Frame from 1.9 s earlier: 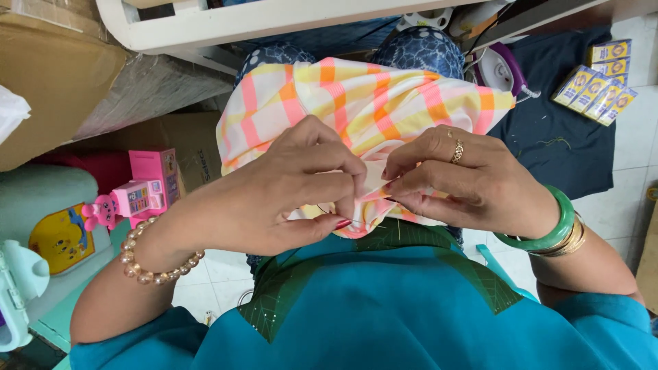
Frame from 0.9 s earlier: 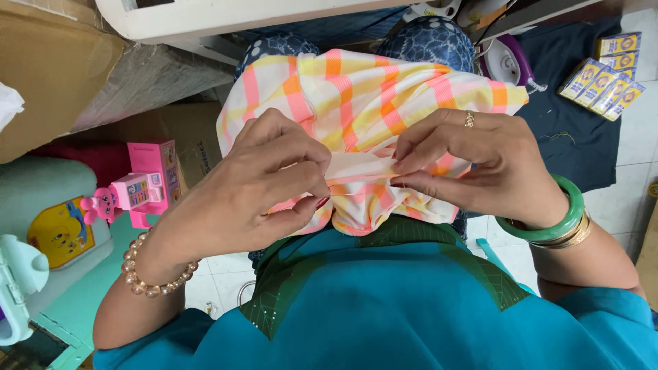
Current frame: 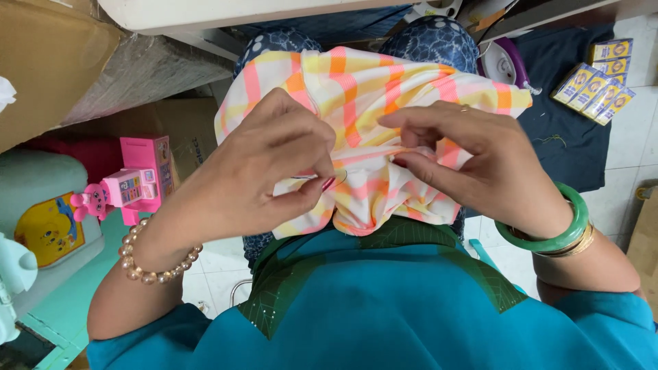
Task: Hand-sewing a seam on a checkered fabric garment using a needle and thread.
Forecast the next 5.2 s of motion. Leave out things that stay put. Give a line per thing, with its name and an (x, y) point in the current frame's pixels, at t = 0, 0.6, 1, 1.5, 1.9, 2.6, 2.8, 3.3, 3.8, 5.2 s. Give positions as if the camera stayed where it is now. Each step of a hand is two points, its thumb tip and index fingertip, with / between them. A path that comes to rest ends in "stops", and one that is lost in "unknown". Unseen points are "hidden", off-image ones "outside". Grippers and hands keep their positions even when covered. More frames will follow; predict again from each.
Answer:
sewing needle with dark thread: (337, 175) (346, 161) (349, 171) (351, 171) (356, 166) (376, 177) (372, 170) (378, 173) (383, 182) (372, 186)
left hand: (320, 190)/(318, 176) (323, 174)/(322, 161) (316, 180)/(320, 163) (323, 174)/(326, 166) (340, 167)/(331, 155) (350, 179)/(332, 173) (354, 176)/(332, 168) (351, 177)/(332, 166) (354, 190)/(333, 181) (352, 183)/(341, 171)
right hand: (402, 163)/(401, 131) (405, 149)/(397, 145) (405, 151)/(398, 145) (416, 172)/(408, 161) (412, 183)/(406, 166) (408, 197)/(408, 184) (405, 196)/(408, 185) (409, 191)/(411, 173) (421, 200)/(437, 195) (413, 217)/(437, 213)

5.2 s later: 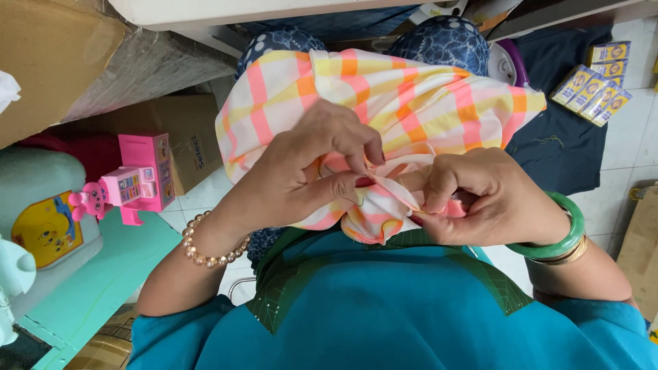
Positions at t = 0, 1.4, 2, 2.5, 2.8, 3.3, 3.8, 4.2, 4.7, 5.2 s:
sewing needle with dark thread: (382, 186) (359, 177) (364, 175) (370, 169) (370, 160) (376, 156) (373, 147) (373, 155) (359, 145) (343, 140)
left hand: (362, 183)/(351, 171) (350, 179)/(344, 158) (350, 178)/(346, 156) (358, 179)/(353, 157) (350, 169)/(343, 154) (344, 168)/(344, 151) (339, 162)/(341, 144) (340, 168)/(346, 148) (328, 155)/(325, 138) (298, 175)/(310, 148)
right hand: (420, 218)/(445, 214) (395, 182)/(405, 166) (403, 175)/(416, 167) (412, 171)/(419, 142) (414, 162)/(415, 123) (412, 154)/(412, 118) (403, 149)/(401, 130) (400, 153)/(401, 133) (406, 155)/(400, 133) (409, 148)/(404, 111)

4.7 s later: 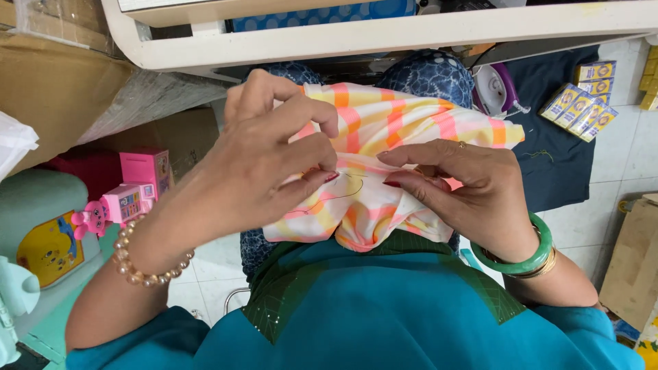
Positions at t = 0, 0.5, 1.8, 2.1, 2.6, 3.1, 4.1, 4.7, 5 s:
pink, orange and yellow checkered garment: (365, 154) (361, 153) (382, 156) (378, 154) (378, 154) (345, 162) (352, 161) (366, 169) (354, 178)
sewing needle with dark thread: (353, 175) (340, 164) hidden hidden (367, 185) (325, 181) (325, 181) (325, 181) (345, 128)
left hand: (323, 183)/(321, 169) (294, 198)/(307, 174) (372, 185)/(368, 167) (364, 189)/(367, 171) (366, 179)/(359, 165) (302, 161)/(301, 117) (288, 214)/(288, 202) (309, 186)/(319, 172) (326, 138)/(333, 124)
right hand: (397, 182)/(392, 160) (401, 174)/(397, 140) (403, 184)/(402, 145) (406, 182)/(402, 147) (401, 185)/(394, 135) (400, 174)/(389, 115) (412, 180)/(402, 127) (415, 194)/(400, 146) (412, 163)/(404, 113)

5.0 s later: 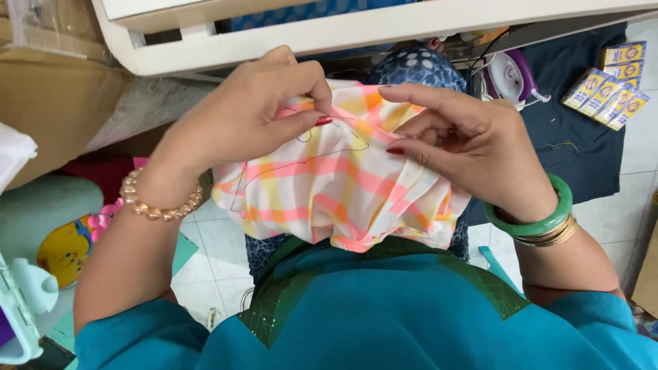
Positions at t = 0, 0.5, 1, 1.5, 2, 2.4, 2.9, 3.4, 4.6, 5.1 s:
pink, orange and yellow checkered garment: (344, 164) (364, 147) (366, 143) (365, 136) (368, 134) (371, 132) (371, 136) (365, 128) (366, 139) (366, 139)
sewing needle with dark thread: (341, 120) (366, 155) (372, 164) (377, 173) (383, 182) (386, 178) (389, 174) (405, 184) (379, 197) (377, 201)
left hand: (315, 127)/(321, 112) (339, 187)/(350, 159) (333, 185)/(350, 164) (356, 169)/(373, 165) (353, 178)/(379, 156) (353, 170)/(366, 146) (366, 168)/(360, 159) (386, 183)/(378, 175) (346, 179)/(338, 170) (354, 179)/(337, 172)
right hand: (401, 146)/(388, 95) (402, 148)/(389, 95) (407, 150)/(391, 102) (405, 154)/(393, 112) (411, 168)/(406, 141) (412, 148)/(417, 90) (411, 160)/(409, 101) (414, 160)/(405, 113) (405, 189)/(397, 144) (410, 183)/(406, 169)

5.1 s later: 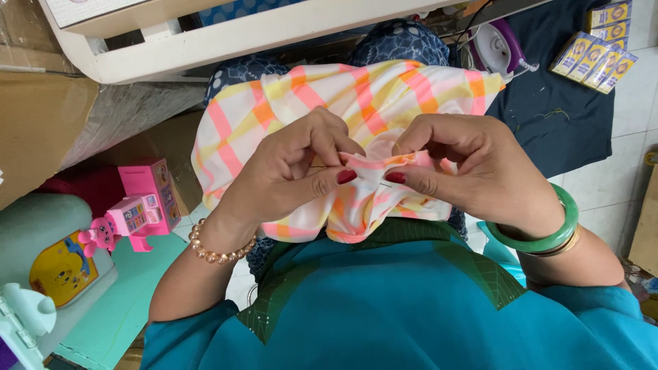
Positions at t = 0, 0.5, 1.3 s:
sewing needle with dark thread: (372, 193) (360, 177) (312, 182)
left hand: (343, 181)/(324, 175) (338, 173)/(326, 168) (338, 200)/(321, 218)
right hand: (403, 178)/(398, 163) (403, 182)/(406, 171) (403, 202)/(397, 209)

